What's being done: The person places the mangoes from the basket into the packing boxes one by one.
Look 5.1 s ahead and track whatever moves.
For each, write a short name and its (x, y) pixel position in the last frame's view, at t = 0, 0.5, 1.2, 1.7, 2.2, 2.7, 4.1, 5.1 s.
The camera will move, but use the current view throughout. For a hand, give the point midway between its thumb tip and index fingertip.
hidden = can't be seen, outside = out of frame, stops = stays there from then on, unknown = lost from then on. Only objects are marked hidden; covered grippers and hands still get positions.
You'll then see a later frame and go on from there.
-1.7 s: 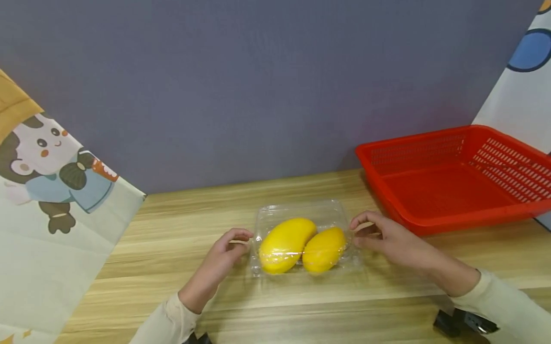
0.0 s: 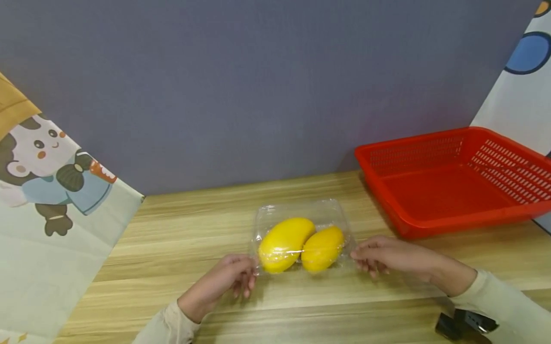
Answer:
clear plastic clamshell box with two mangoes: (301, 239) (298, 224) stops
left hand: (260, 274) (259, 253) stops
right hand: (361, 265) (352, 248) stops

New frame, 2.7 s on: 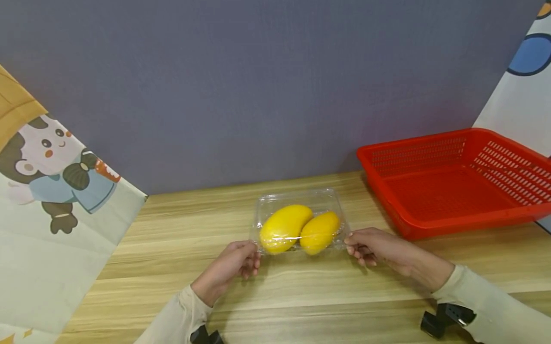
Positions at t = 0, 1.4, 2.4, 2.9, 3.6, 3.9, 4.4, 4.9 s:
clear plastic clamshell box with two mangoes: (300, 224) (301, 224) (300, 223) (301, 223) (300, 223) (299, 222) (298, 213) hidden
left hand: (261, 256) (261, 257) (258, 256) (252, 244) (282, 255) (281, 253) (280, 237) unknown
right hand: (352, 249) (353, 252) (354, 249) (359, 243) (338, 256) (338, 255) (333, 243) unknown

